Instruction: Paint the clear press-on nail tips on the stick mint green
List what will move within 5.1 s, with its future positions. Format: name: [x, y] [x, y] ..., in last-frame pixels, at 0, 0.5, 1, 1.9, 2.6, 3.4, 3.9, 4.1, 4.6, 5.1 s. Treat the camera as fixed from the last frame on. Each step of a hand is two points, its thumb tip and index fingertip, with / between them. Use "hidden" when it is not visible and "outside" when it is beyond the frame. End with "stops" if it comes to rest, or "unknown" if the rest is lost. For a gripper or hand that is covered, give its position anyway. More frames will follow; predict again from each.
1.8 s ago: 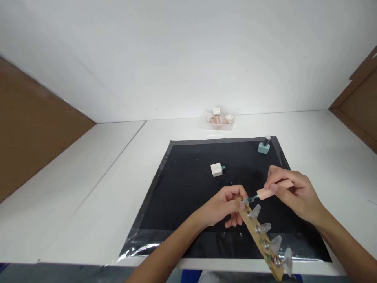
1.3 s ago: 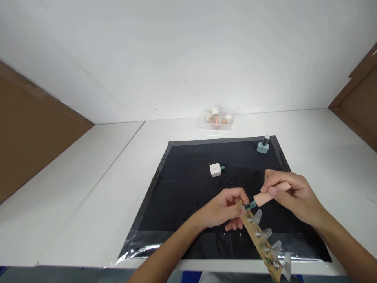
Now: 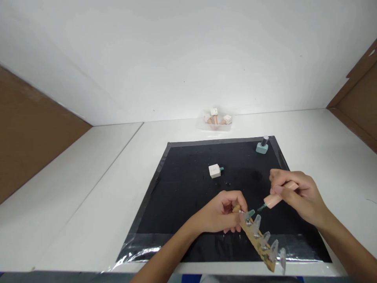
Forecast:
wooden stick with press-on nail tips: [258, 239] [260, 245] [259, 246] [260, 244] [260, 245] [259, 245] [256, 248] stops
pink-handled nail polish brush: [277, 197] [277, 198] [268, 205] [263, 201] [263, 199] [263, 201] [271, 197] [275, 196] [275, 199] [278, 197]
left hand: [252, 222]/[240, 215] [252, 215]/[243, 214] [247, 210]/[241, 210] [247, 203]/[241, 203] [246, 203]/[240, 203] [246, 204]/[240, 204] [246, 211]/[240, 209] [244, 210]/[240, 209] [244, 213]/[239, 214] [247, 218]/[241, 218]
right hand: [271, 186]/[276, 202] [272, 188]/[274, 202] [270, 199]/[265, 214] [264, 198]/[259, 207] [267, 193]/[263, 204] [265, 195]/[261, 208] [268, 189]/[270, 203] [272, 189]/[272, 201] [271, 189]/[273, 204] [273, 186]/[274, 200]

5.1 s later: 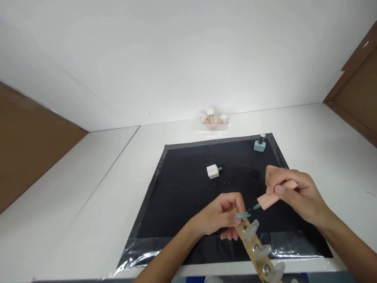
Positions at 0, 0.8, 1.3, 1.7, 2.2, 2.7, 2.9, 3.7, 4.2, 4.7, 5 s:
wooden stick with press-on nail tips: [253, 249] [257, 250] [257, 251] [257, 250] [259, 248] [255, 245] [255, 245] [256, 251] [258, 251] stops
pink-handled nail polish brush: [273, 197] [273, 199] [273, 199] [265, 207] [267, 204] [267, 205] [263, 204] [271, 194] [272, 193] [271, 195] [264, 205]
left hand: [243, 219]/[239, 218] [249, 229]/[240, 228] [249, 233]/[241, 228] [249, 236]/[240, 227] [248, 218]/[239, 217] [241, 213]/[236, 209] [241, 213]/[235, 209] [244, 218]/[238, 214] [246, 218]/[240, 215] [251, 225]/[239, 220] [247, 234]/[238, 223]
right hand: [268, 185]/[270, 200] [265, 186]/[272, 204] [262, 187]/[271, 206] [261, 193]/[263, 209] [269, 195]/[264, 208] [266, 200]/[263, 210] [261, 199]/[258, 213] [267, 182]/[272, 197] [267, 181]/[272, 194] [267, 184]/[271, 197] [260, 196]/[265, 210]

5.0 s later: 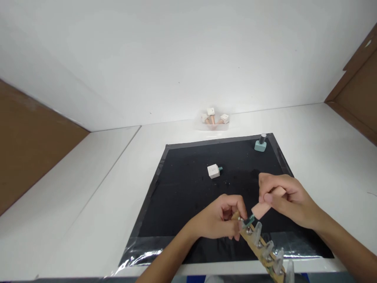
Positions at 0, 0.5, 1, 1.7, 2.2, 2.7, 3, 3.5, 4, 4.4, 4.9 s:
wooden stick with press-on nail tips: [262, 250] [259, 249] [259, 251] [258, 248] [257, 247] [257, 247] [257, 246] [257, 246] [256, 245] [261, 246] [264, 223]
pink-handled nail polish brush: [265, 204] [263, 208] [262, 209] [267, 191] [262, 199] [262, 199] [270, 194] [267, 199] [263, 206] [278, 187] [274, 173]
left hand: [248, 233]/[238, 222] [244, 236]/[240, 230] [247, 238]/[237, 225] [241, 214]/[236, 211] [241, 214]/[236, 211] [243, 215]/[237, 213] [243, 215]/[235, 211] [243, 215]/[236, 212] [241, 213]/[234, 210] [244, 211]/[239, 207] [246, 201]/[238, 192]
right hand: [260, 195]/[266, 209] [256, 196]/[263, 209] [260, 198]/[260, 211] [277, 184]/[272, 197] [257, 194]/[258, 201] [258, 194]/[259, 202] [264, 188]/[265, 197] [264, 192]/[262, 200] [266, 205]/[262, 216] [276, 180]/[275, 191] [273, 166]/[271, 173]

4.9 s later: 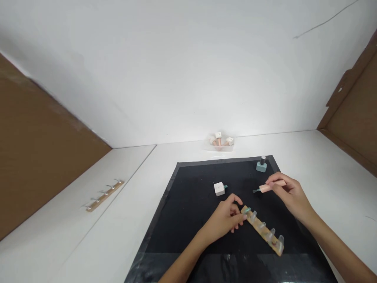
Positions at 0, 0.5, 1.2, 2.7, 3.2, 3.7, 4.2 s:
wooden stick with press-on nail tips: [263, 230] [269, 226] stops
pink-handled nail polish brush: [269, 187] [268, 186] [257, 190] [250, 203] [248, 201] [246, 200] [243, 203]
white square nail polish bottle: [220, 189] [221, 188] [218, 186] [222, 191] [220, 190] [223, 192] [227, 196]
left hand: [248, 215]/[241, 206] [221, 195]/[221, 194] [219, 181]/[220, 175] [220, 188]/[222, 176] [215, 190]/[216, 181] [217, 192]/[220, 183] [223, 199]/[226, 188]
right hand: [268, 181]/[267, 187] [267, 181]/[266, 187] [260, 191]/[252, 193] [253, 203]/[241, 198] [253, 203]/[242, 196] [251, 204]/[240, 197] [250, 208]/[234, 201]

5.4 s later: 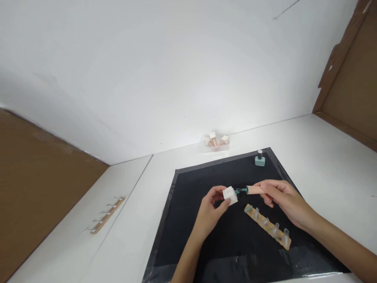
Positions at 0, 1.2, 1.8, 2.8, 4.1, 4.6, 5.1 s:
wooden stick with press-on nail tips: [267, 226] [277, 235] [282, 235] [246, 230] [243, 233] [240, 238] [245, 240]
pink-handled nail polish brush: [257, 189] [269, 178] [281, 173] [261, 197] [266, 202] [262, 206] [263, 201]
left hand: [230, 200]/[227, 192] [256, 227]/[254, 214] [261, 207]/[260, 204] [254, 216]/[249, 222] [254, 243]/[251, 227] [252, 227]/[250, 228] [256, 235]/[251, 231]
right hand: [259, 183]/[250, 193] [271, 173]/[260, 178] [287, 165]/[275, 169] [265, 187]/[259, 197] [264, 200]/[267, 202] [259, 207]/[260, 213] [259, 202]/[262, 214]

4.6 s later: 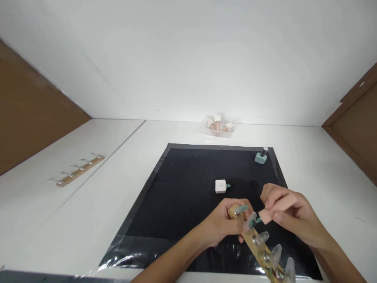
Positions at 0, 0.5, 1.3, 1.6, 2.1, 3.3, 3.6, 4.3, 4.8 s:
wooden stick with press-on nail tips: [259, 248] [257, 248] [252, 239] [251, 236] [251, 236] [246, 210] [249, 216] [248, 218] [247, 219]
pink-handled nail polish brush: [274, 210] [277, 205] [269, 210] [272, 203] [271, 212] [279, 186] [269, 205] [274, 200] [270, 207]
left hand: [256, 229]/[247, 227] [253, 236]/[248, 231] [247, 236]/[243, 229] [246, 236]/[242, 229] [247, 236]/[242, 229] [245, 207]/[238, 203] [244, 216]/[242, 213] [245, 221]/[245, 219] [246, 222]/[246, 221]
right hand: [271, 211]/[270, 217] [273, 205]/[273, 219] [263, 208]/[267, 218] [261, 198]/[271, 214] [259, 205]/[272, 222] [280, 185]/[275, 190] [261, 203]/[264, 214] [263, 201]/[266, 212] [257, 208]/[266, 219]

